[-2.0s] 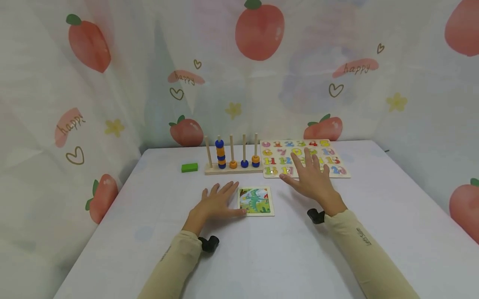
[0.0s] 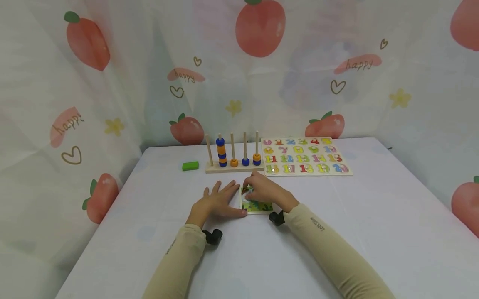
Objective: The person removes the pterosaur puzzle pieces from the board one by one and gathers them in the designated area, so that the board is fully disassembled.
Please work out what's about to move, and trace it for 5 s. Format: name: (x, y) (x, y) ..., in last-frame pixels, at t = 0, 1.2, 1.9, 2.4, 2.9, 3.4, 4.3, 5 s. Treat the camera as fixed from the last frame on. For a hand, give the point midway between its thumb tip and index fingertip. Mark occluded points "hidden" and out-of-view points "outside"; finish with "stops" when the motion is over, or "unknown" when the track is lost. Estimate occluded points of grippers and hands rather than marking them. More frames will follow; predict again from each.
puzzle piece with dark green and brown tree: (245, 189) (246, 188) (250, 184) (269, 181) (288, 179) (309, 177) (338, 181) (338, 182)
right hand: (253, 193) (255, 187) (261, 181) (280, 177) (298, 175) (319, 174) (349, 178) (349, 179)

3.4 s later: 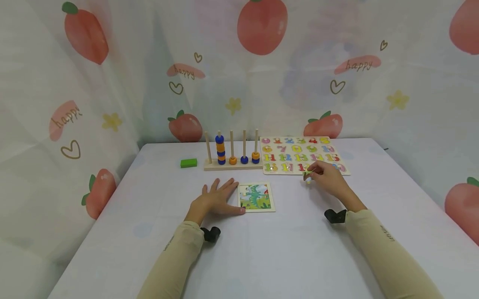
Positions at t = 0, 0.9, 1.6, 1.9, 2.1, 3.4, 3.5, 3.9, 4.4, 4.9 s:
puzzle piece with dark green and brown tree: (308, 176) (335, 181) stops
right hand: (317, 173) (346, 177) (346, 179) (344, 175) (335, 172) (271, 178) (268, 179) (259, 186) (255, 190) (256, 190)

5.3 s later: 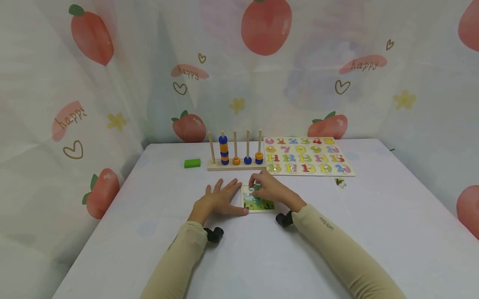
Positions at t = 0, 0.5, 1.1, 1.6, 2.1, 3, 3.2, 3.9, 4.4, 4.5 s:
puzzle piece with teal pterosaur head: (255, 188) (256, 188) (257, 186) (264, 182) (280, 177) (314, 174) (321, 175) (349, 174) (355, 181) (355, 181)
right hand: (260, 191) (263, 187) (263, 184) (275, 179) (291, 175) (325, 171) (333, 171) (359, 171) (371, 179) (371, 180)

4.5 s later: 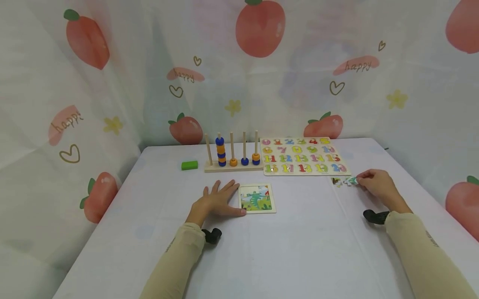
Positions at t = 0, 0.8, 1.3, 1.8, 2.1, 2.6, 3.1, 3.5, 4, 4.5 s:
right hand: (366, 179) (366, 182) (365, 178) (340, 169) (326, 169) (301, 177) (279, 188) (270, 193) stops

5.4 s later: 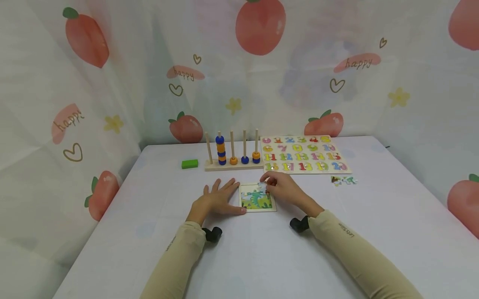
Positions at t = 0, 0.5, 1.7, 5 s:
puzzle piece with pale blue sky: (263, 186) (268, 182) (310, 173) (361, 180)
right hand: (272, 184) (280, 180) (320, 170) (380, 179)

